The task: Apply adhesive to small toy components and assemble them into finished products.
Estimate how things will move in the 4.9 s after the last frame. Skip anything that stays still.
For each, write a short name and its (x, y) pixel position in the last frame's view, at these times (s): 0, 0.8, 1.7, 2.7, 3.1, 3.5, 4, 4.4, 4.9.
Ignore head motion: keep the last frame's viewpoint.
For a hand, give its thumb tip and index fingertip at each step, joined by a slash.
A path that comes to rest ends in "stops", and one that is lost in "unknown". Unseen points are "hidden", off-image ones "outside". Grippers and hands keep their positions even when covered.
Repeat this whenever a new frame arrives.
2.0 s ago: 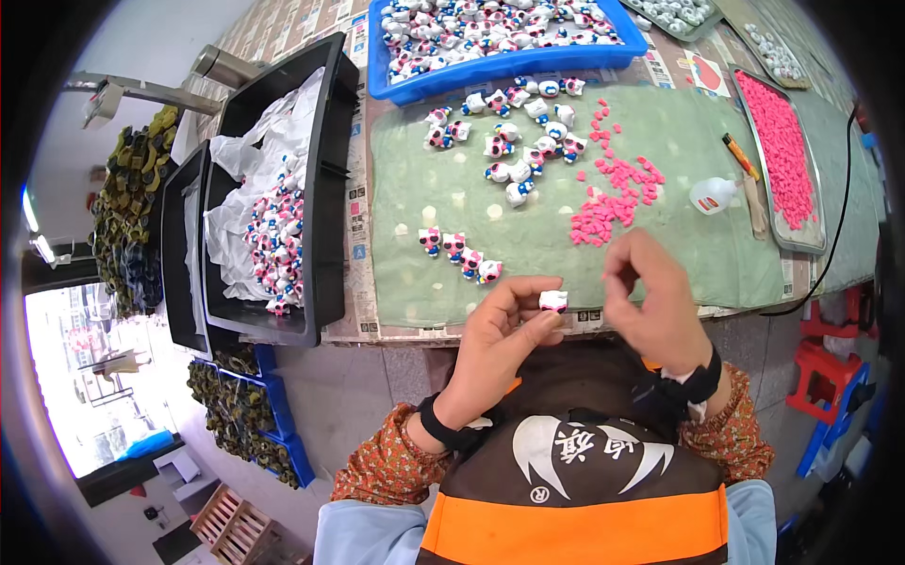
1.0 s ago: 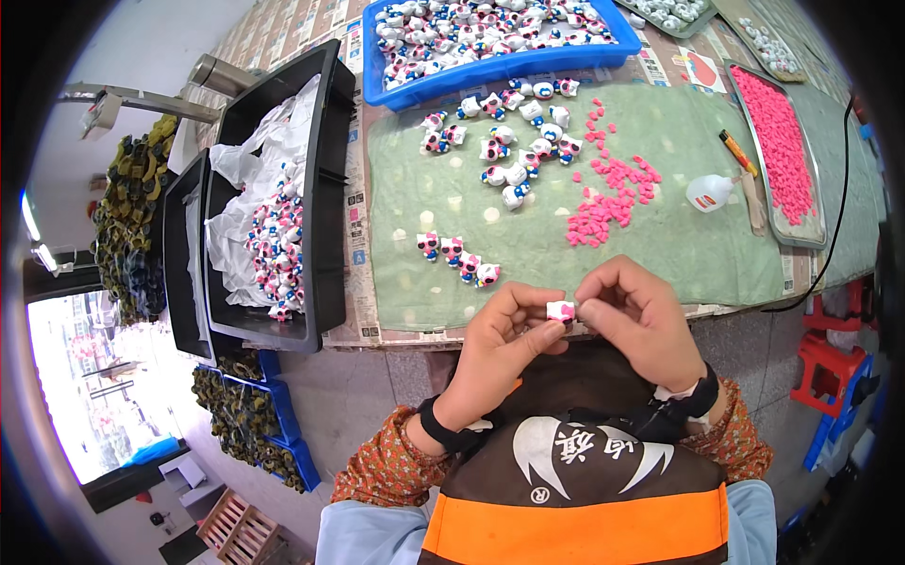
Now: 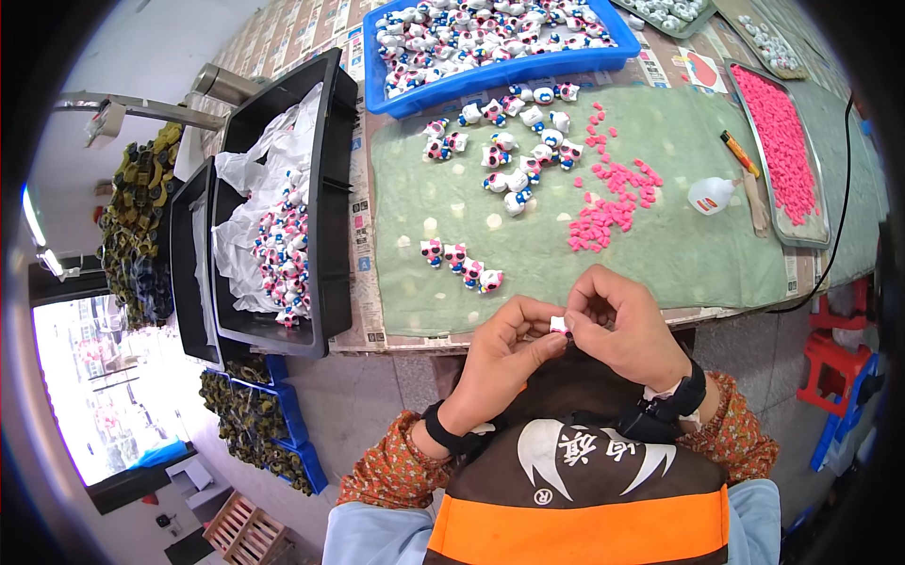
small translucent glue bottle: (710, 195) (712, 196) (652, 346) (680, 283) (716, 191) stops
white cat figurine with sunglasses: (560, 325) hidden (483, 267) stops
white cat figurine with sunglasses: (518, 201) (518, 201) (531, 295) (545, 313) (550, 309) (554, 304) (555, 301) (560, 304) (567, 316)
tiny pink bow: hidden hidden hidden hidden hidden hidden hidden (594, 290) (577, 316)
left hand: (559, 338)/(560, 314) (515, 226)/(504, 197) (532, 311)/(530, 277) (549, 331)/(543, 297) (553, 324)/(550, 294) (557, 322)/(553, 290) (559, 320)/(555, 288) (560, 323)/(556, 289) (564, 332)/(561, 299)
right hand: (570, 317)/(577, 314) (719, 207)/(738, 185) (631, 361)/(647, 316) (671, 293)/(682, 250) (710, 195)/(720, 158) (643, 236)/(643, 227) (632, 230)/(635, 217) (607, 292)/(615, 278) (588, 315)/(603, 305)

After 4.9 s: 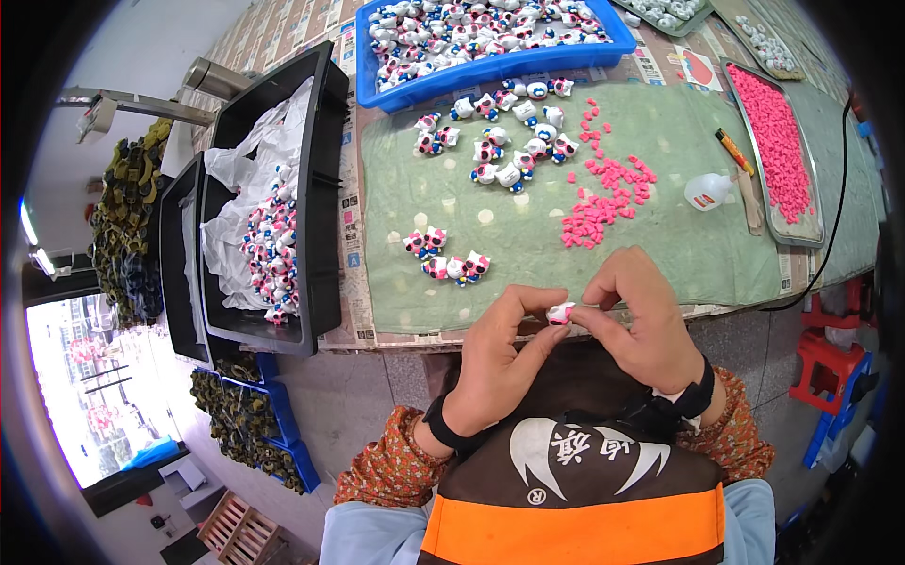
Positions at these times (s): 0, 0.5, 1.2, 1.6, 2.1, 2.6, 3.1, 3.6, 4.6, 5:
small translucent glue bottle: (707, 191) (707, 191) (707, 191) (707, 191) (707, 191) (708, 190) (706, 216) (533, 266) (626, 367) (619, 365)
white cat figurine with sunglasses: (560, 314) (569, 326) (570, 327) (555, 317) (473, 271) (538, 234) (538, 234) (509, 252) (518, 248) (518, 248)
white cat figurine with sunglasses: (509, 177) (509, 177) (509, 177) (509, 177) (509, 177) (501, 188) (493, 198) (446, 267) (537, 314) (541, 319)
tiny pink bow: (570, 314) (578, 326) (579, 325) (559, 313) (481, 271) hidden hidden hidden hidden hidden
left hand: (557, 330)/(554, 296) (559, 340)/(565, 308) (565, 338)/(571, 310) (555, 332)/(556, 297) (476, 290)/(475, 262) (522, 192)/(506, 166) (486, 207)/(490, 188) (435, 273)/(443, 250) (538, 331)/(529, 296) (543, 337)/(535, 302)
right hand: (581, 313)/(597, 303) (583, 325)/(589, 315) (588, 326)/(596, 316) (620, 280)/(610, 285) (706, 247)/(697, 252) (709, 207)/(728, 176) (684, 219)/(690, 195) (525, 276)/(537, 246) (603, 379)/(616, 341) (597, 376)/(609, 338)

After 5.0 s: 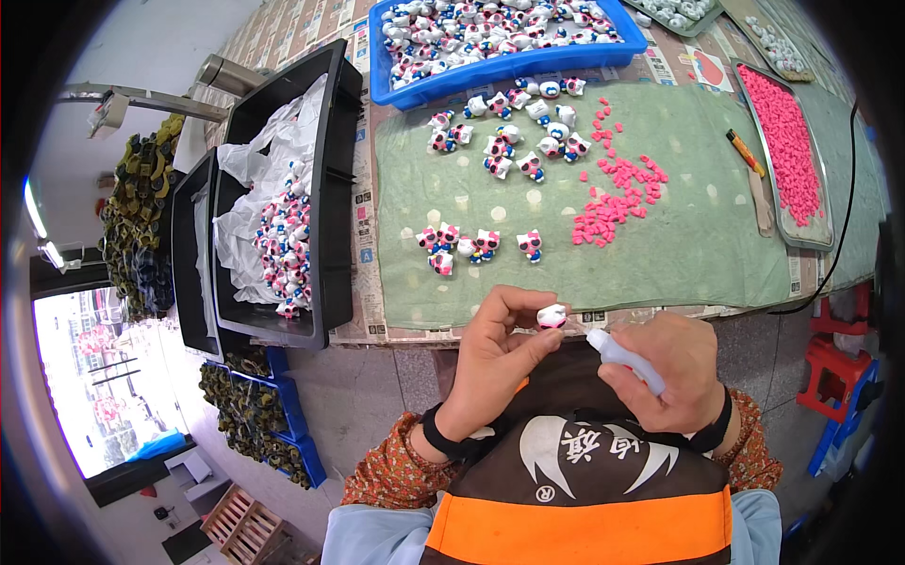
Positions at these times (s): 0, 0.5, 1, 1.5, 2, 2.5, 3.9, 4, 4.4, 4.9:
small translucent glue bottle: (628, 362) (722, 204) (714, 191) stops
white cat figurine with sunglasses: (552, 316) (558, 304) (564, 298) (564, 300) (565, 300) (560, 298) (571, 301) (570, 301) (568, 300) (564, 296)
tiny pink bow: hidden hidden hidden hidden (623, 264) (588, 297) (576, 296) (575, 294) (576, 291) (568, 300)
left hand: (553, 334)/(546, 299) (558, 318)/(557, 290) (564, 313)/(564, 282) (560, 314)/(562, 285) (566, 314)/(565, 282) (566, 319)/(557, 284) (572, 320)/(564, 288) (571, 320)/(565, 288) stops
right hand: (606, 373)/(618, 335) (715, 210)/(723, 170) (680, 224)/(686, 211) (644, 209)/(644, 199) (629, 266)/(625, 252) (597, 297)/(595, 285) (594, 299)/(595, 261) (592, 300)/(591, 263) (592, 298)/(582, 266) (588, 305)/(573, 275)

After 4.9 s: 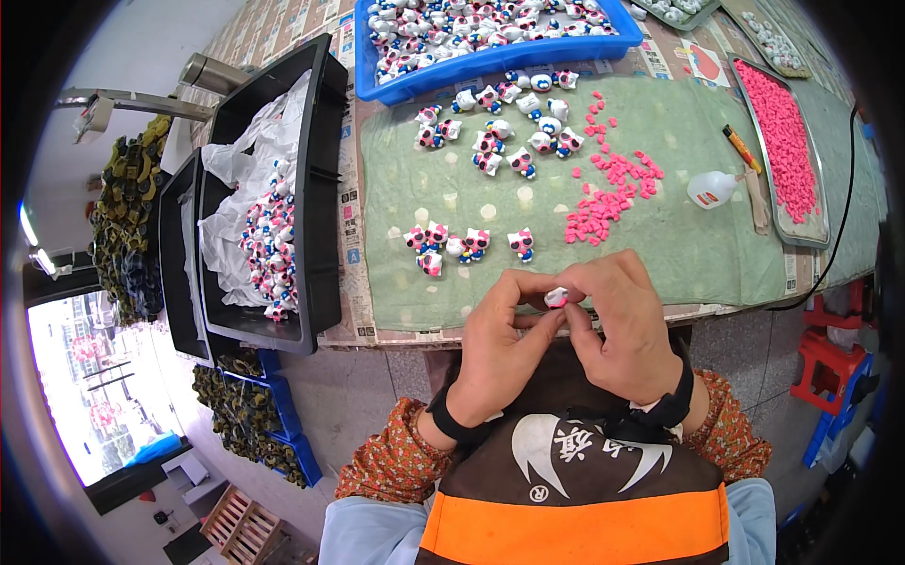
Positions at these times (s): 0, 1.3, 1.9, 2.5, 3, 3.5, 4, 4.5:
white cat figurine with sunglasses: (520, 244) (520, 244) (520, 244) (520, 244) (520, 244) (485, 247) hidden hidden
white cat figurine with sunglasses: (557, 297) (569, 320) (558, 315) (560, 326) (468, 264) (465, 263) hidden hidden
white cat figurine with sunglasses: (486, 161) (486, 161) (486, 161) (486, 161) (486, 161) (486, 161) (486, 165) (500, 204)
tiny pink bow: (561, 301) (577, 318) (564, 317) hidden hidden hidden hidden hidden
left hand: (561, 315)/(555, 281) (563, 334)/(567, 306) (553, 331)/(557, 299) (557, 340)/(557, 313) (464, 281)/(464, 256) (446, 280)/(428, 240) (474, 177)/(479, 157) (466, 190)/(475, 175)
right hand: (581, 306)/(566, 277) (587, 316)/(590, 298) (597, 304)/(593, 286) (568, 324)/(570, 302) (628, 272)/(626, 255) (498, 285)/(492, 235) (610, 278)/(612, 266) (716, 209)/(735, 182)

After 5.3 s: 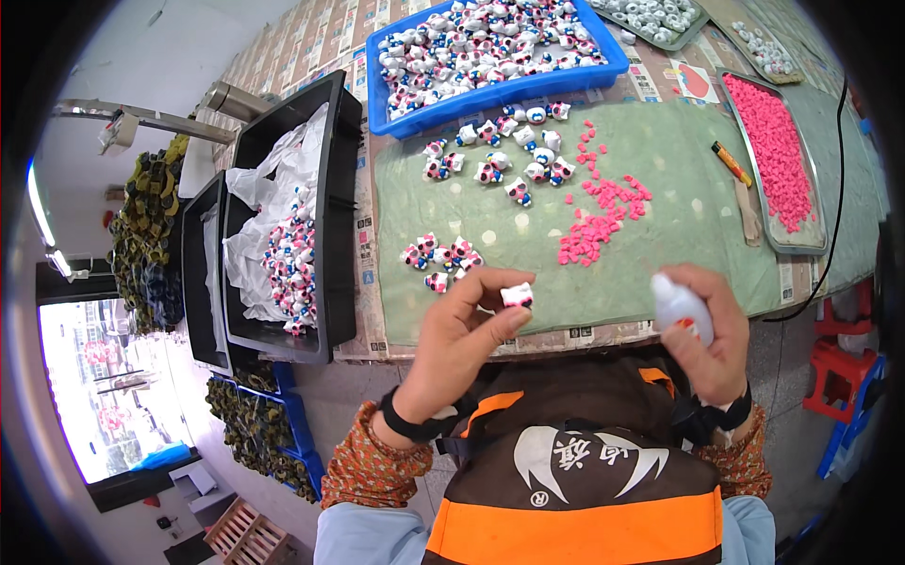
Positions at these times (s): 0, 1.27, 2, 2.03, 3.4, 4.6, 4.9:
small translucent glue bottle: (682, 309) (619, 369) (710, 195) (708, 196) (700, 196) stops
white cat figurine with sunglasses: (518, 297) (548, 337) (542, 323) (541, 323) (546, 319) (522, 298) (488, 285)
tiny pink bow: hidden hidden hidden hidden (584, 305) (527, 299) (520, 294)
left hand: (524, 314)/(523, 279) (557, 353)/(549, 321) (543, 338)/(549, 304) (542, 338)/(548, 305) (550, 335)/(546, 300) (517, 313)/(522, 285) (489, 273)/(488, 240)
right hand: (668, 328)/(679, 271) (604, 384)/(611, 351) (714, 193)/(729, 158) (717, 192)/(733, 159) (601, 304)/(610, 292) (595, 304)/(602, 301) (714, 238)/(713, 239)

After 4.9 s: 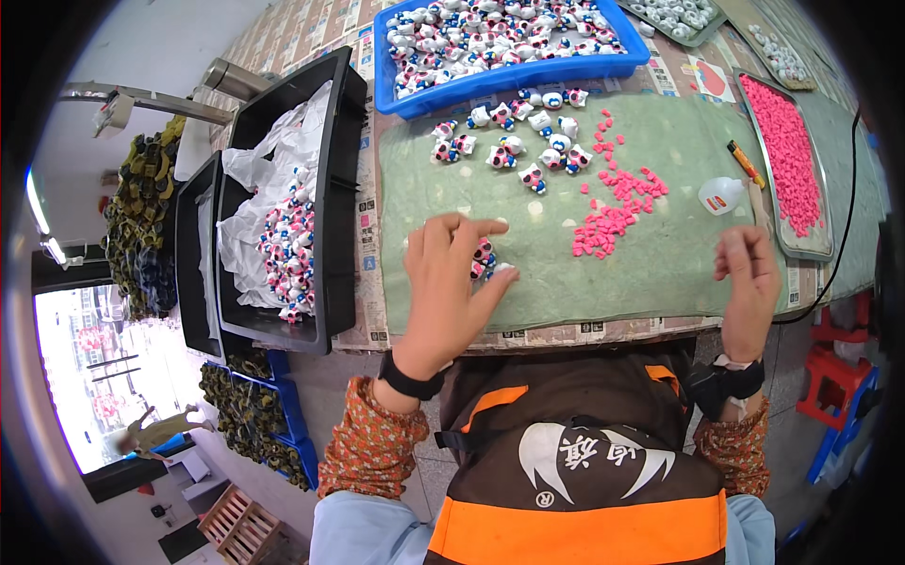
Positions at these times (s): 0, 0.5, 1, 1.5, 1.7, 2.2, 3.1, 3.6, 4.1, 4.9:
small translucent glue bottle: (721, 195) (723, 195) (703, 266) (637, 379) (625, 382) (627, 374) (727, 196) stops
white cat figurine with sunglasses: (532, 178) (536, 178) (537, 262) (535, 331) (541, 337) (546, 339) (554, 311) (556, 309) (556, 312) (572, 336)
tiny pink bow: hidden hidden hidden hidden hidden hidden hidden hidden (633, 254) (581, 336)
left hand: (500, 263)/(501, 229) (538, 189)/(522, 173) (544, 279)/(533, 247) (548, 349)/(534, 314) (552, 354)/(539, 320) (553, 355)/(543, 323) (555, 326)/(562, 287) (555, 325)/(559, 289) (560, 328)/(554, 296) (570, 348)/(566, 319)
right hand: (729, 240)/(728, 240) (715, 202)/(724, 179) (689, 277)/(694, 244) (611, 392)/(627, 358) (605, 393)/(617, 361) (610, 385)/(623, 350) (720, 216)/(731, 203) (655, 212)/(660, 207) (637, 261)/(643, 255) (590, 335)/(595, 324)

